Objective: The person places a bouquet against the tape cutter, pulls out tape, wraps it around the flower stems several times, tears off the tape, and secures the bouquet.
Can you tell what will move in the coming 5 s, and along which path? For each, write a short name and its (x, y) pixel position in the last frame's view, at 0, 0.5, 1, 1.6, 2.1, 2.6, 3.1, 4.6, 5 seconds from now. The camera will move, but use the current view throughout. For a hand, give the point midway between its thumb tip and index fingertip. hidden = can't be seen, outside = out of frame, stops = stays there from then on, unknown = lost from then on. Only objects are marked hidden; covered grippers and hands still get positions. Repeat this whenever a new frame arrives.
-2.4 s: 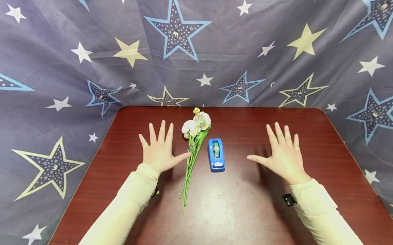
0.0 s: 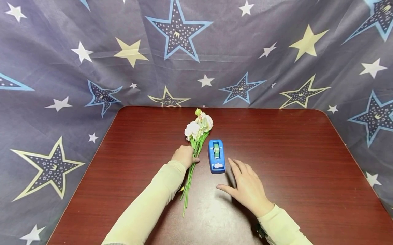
bouquet of white flowers: (196, 145) (197, 145) (196, 145) (194, 145) (192, 146) (193, 147) (193, 147) (187, 148) (184, 154)
left hand: (191, 159) (190, 159) (188, 159) (191, 159) (193, 158) (194, 157) (195, 157) (199, 161) (201, 167)
right hand: (219, 171) (218, 173) (216, 174) (215, 174) (204, 179) (200, 182) (202, 183) (215, 185) (220, 184)

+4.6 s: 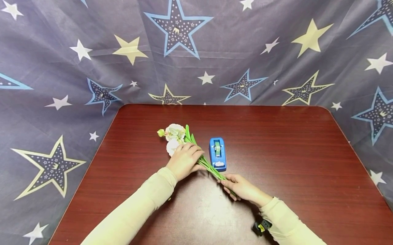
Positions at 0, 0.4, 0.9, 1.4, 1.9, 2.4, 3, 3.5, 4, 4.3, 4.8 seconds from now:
bouquet of white flowers: (188, 147) (184, 153) (176, 163) (175, 167) (175, 169) (175, 169) (176, 168) (176, 167) (179, 166) stops
left hand: (200, 160) (202, 166) (201, 173) (202, 175) (203, 175) (203, 175) (202, 173) (203, 174) (205, 171) (209, 165) (210, 159)
right hand: (215, 184) (221, 182) (224, 176) (225, 175) (227, 175) (227, 175) (227, 174) (226, 173) (225, 168) (223, 165) (222, 161)

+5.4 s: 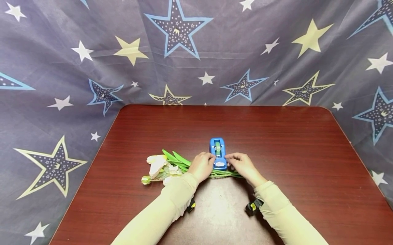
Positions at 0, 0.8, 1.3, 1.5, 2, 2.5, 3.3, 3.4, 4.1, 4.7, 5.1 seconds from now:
left hand: (210, 156) (211, 157) (211, 158) (211, 158) (211, 159) (212, 159) (211, 158) (211, 159) (213, 163) stops
right hand: (222, 158) (217, 162) (215, 162) (214, 160) (213, 161) (213, 162) (215, 160) (215, 160) (216, 160) (216, 164) (218, 170)

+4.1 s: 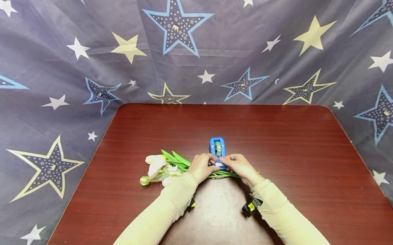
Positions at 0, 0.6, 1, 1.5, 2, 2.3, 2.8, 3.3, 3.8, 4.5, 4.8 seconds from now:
strip of clear tape: (219, 158) (221, 160) (221, 163) (222, 168) (223, 173) stops
left hand: (213, 163) (213, 163) (213, 164) (211, 165) (210, 166) (210, 169) (208, 177) (208, 177) (209, 179) stops
right hand: (215, 160) (217, 164) (218, 171) (219, 179) stops

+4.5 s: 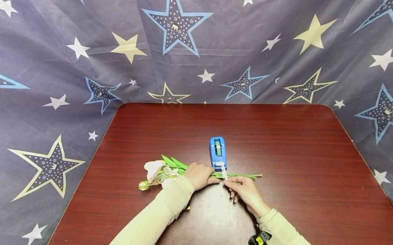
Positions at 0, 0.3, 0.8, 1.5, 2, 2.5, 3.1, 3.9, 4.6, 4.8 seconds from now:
bouquet of white flowers: (180, 171) (180, 172) (180, 172) (180, 172) (180, 171) (180, 171) (179, 171) (179, 167) (178, 161) (178, 160)
left hand: (211, 179) (211, 179) (211, 179) (212, 179) (212, 179) (212, 178) (214, 176) (213, 174) (212, 171) (212, 171)
right hand: (219, 181) (219, 181) (219, 181) (220, 177) (221, 175) (222, 174) (221, 176) (213, 187) (227, 169) (227, 168)

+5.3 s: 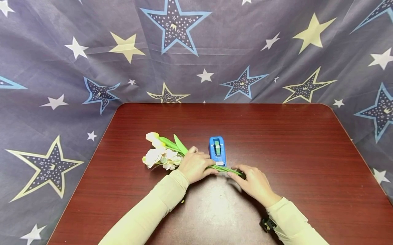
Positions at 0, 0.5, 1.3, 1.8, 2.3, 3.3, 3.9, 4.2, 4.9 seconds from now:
bouquet of white flowers: (178, 156) (180, 152) (180, 151) (179, 151) (176, 153) (176, 155) (176, 155) (176, 153) (181, 145)
left hand: (211, 168) (210, 166) (210, 165) (208, 163) (208, 162) (208, 163) (209, 163) (209, 162) (207, 158)

